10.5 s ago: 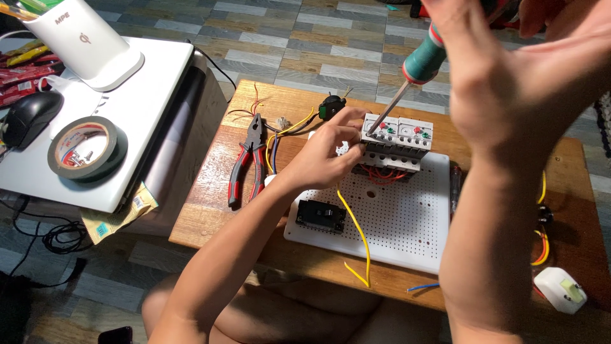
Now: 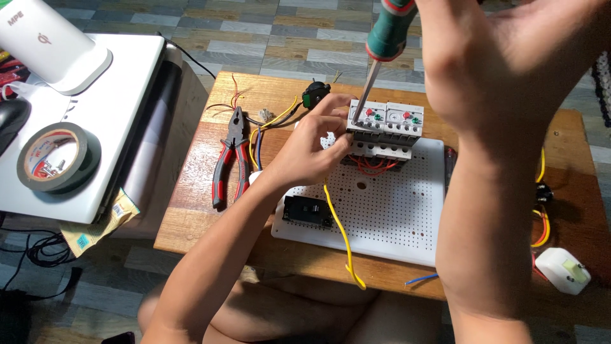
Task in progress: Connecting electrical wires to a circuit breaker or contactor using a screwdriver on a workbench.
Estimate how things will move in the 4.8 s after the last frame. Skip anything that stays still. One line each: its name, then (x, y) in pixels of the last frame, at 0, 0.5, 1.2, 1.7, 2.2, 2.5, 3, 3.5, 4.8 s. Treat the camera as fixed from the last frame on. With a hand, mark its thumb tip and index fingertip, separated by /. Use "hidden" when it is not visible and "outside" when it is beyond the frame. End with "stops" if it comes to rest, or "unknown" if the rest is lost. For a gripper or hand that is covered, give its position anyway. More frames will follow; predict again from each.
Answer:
green and red screwdriver: hidden hidden hidden (546, 161) (321, 229) (310, 221) (318, 228) (281, 244) (411, 168)
yellow wire: (340, 226) (344, 225) (329, 225) (302, 195) (264, 184) (269, 171) (256, 179) (254, 188) (263, 169)
left hand: (350, 141)/(341, 156) (350, 142)/(343, 155) (351, 144)/(343, 158) outside/(327, 284) (245, 232)/(243, 238) (248, 215)/(240, 219) (250, 225)/(244, 231) (244, 224)/(246, 229) (254, 207)/(250, 207)

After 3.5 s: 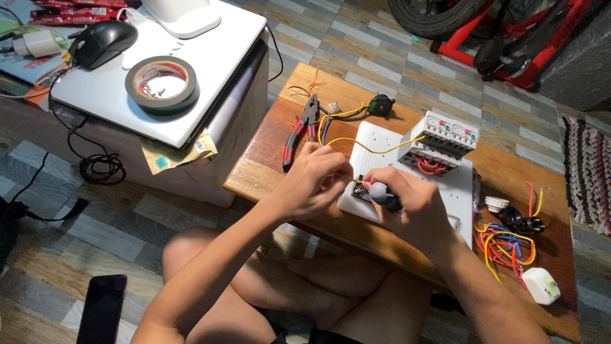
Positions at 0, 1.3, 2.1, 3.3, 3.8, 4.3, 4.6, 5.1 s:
green and red screwdriver: (384, 196) (486, 166) (414, 136) (432, 145) (405, 135) (416, 131) (422, 138) (416, 142)
left hand: (345, 177)/(345, 181) (338, 170)/(336, 169) (336, 179)/(336, 176) (342, 181)/(348, 174) (342, 181)/(354, 172) stops
right hand: (371, 182)/(369, 187) (528, 167)/(527, 162) (460, 113)/(458, 103) (450, 154)/(488, 60) (440, 147)/(454, 78) (483, 104)/(472, 50) (443, 130)/(444, 150) (432, 167)/(473, 68)

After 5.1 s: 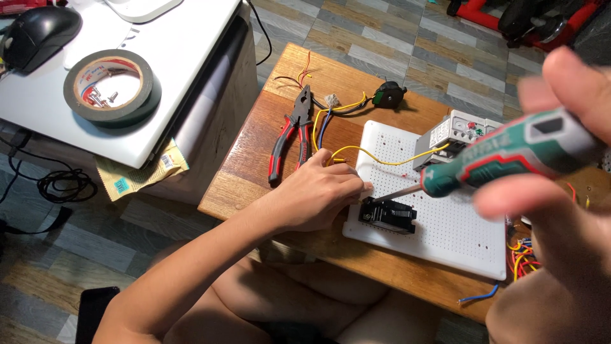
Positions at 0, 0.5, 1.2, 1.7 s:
green and red screwdriver: (456, 174) (460, 166) (463, 168) (457, 155)
right hand: (481, 212)/(548, 71) (602, 156)/(555, 40) (516, 160)/(513, 141) (513, 160)/(549, 58)

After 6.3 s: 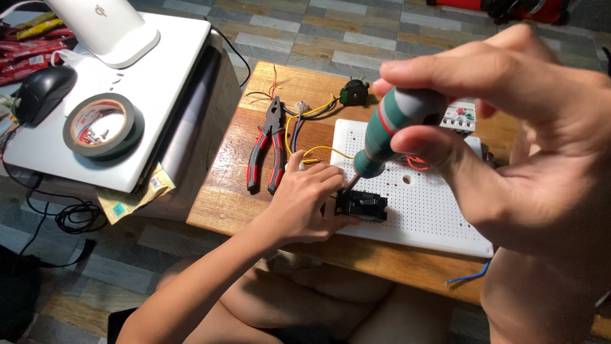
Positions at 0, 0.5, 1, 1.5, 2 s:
yellow wire: (342, 155) (337, 152) (337, 150) (330, 149) (332, 154)

